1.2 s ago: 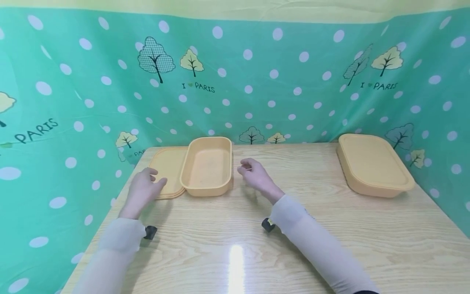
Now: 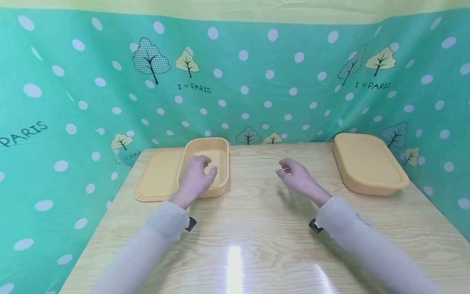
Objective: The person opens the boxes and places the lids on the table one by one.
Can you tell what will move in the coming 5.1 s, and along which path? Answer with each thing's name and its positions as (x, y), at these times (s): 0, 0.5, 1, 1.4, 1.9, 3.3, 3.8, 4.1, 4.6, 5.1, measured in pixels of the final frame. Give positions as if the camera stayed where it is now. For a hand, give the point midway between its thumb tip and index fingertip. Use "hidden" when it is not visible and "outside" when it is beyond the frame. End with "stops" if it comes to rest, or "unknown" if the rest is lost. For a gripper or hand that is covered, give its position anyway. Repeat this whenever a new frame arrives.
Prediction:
left hand: (210, 165) (231, 166) (251, 168) (264, 168) (278, 169) (304, 172) (312, 175) (314, 177) (319, 178) (322, 178)
right hand: (277, 165) (300, 162) (320, 159) (334, 155) (351, 154) (396, 160) unknown

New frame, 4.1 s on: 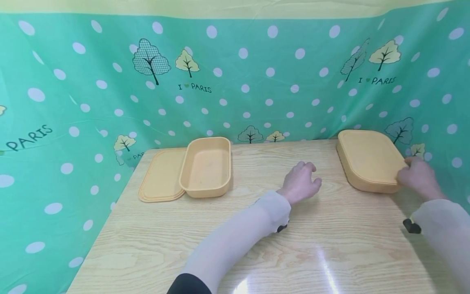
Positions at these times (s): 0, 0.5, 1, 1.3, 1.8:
peach plastic lid: (371, 156) (370, 156) (367, 156) (364, 157) (360, 157)
left hand: (317, 175) (322, 177) (325, 176) (328, 176) (332, 177)

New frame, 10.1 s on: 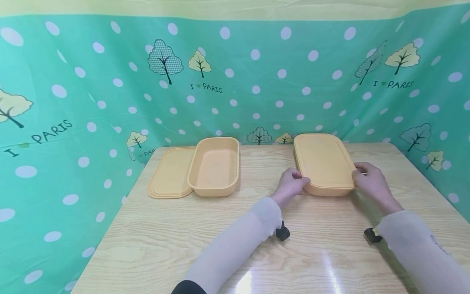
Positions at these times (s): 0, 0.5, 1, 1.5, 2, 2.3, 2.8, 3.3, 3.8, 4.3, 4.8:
peach plastic box: (328, 191) (324, 190) (321, 190) (318, 190) (313, 190) (311, 189) (307, 189) (305, 189) (303, 189) (301, 189) (298, 189)
peach plastic lid: (324, 161) (321, 160) (319, 160) (315, 160) (310, 159) (308, 159) (304, 159) (302, 159) (300, 159) (298, 159) (295, 158)
left hand: (305, 180) (302, 180) (299, 180) (294, 179) (290, 179) (288, 179) (284, 179) (282, 178) (280, 179) (278, 179) (274, 179)
right hand: (357, 167) (352, 167) (349, 166) (344, 166) (339, 166) (337, 166) (334, 166) (331, 165) (329, 165) (327, 164) (323, 165)

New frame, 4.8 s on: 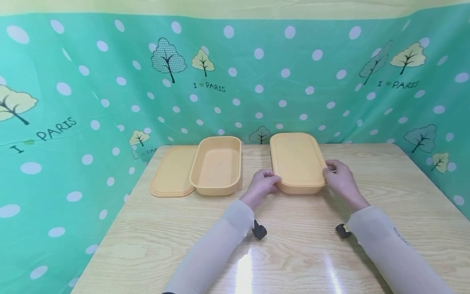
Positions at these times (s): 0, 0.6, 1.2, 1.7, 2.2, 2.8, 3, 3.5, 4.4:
left hand: (277, 179) (274, 179) (272, 179) (271, 179) (272, 174) (271, 171) stops

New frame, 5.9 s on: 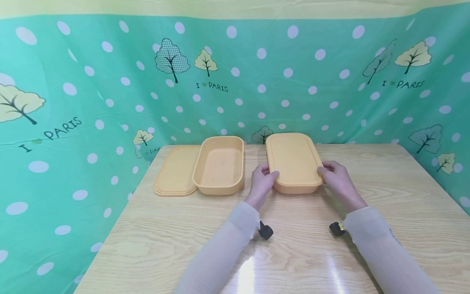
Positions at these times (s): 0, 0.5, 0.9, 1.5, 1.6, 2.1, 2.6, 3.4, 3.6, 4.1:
right hand: (321, 165) (321, 166) (322, 165) (322, 164) (322, 164) (323, 163) (322, 160) (299, 172) (297, 174) (292, 179)

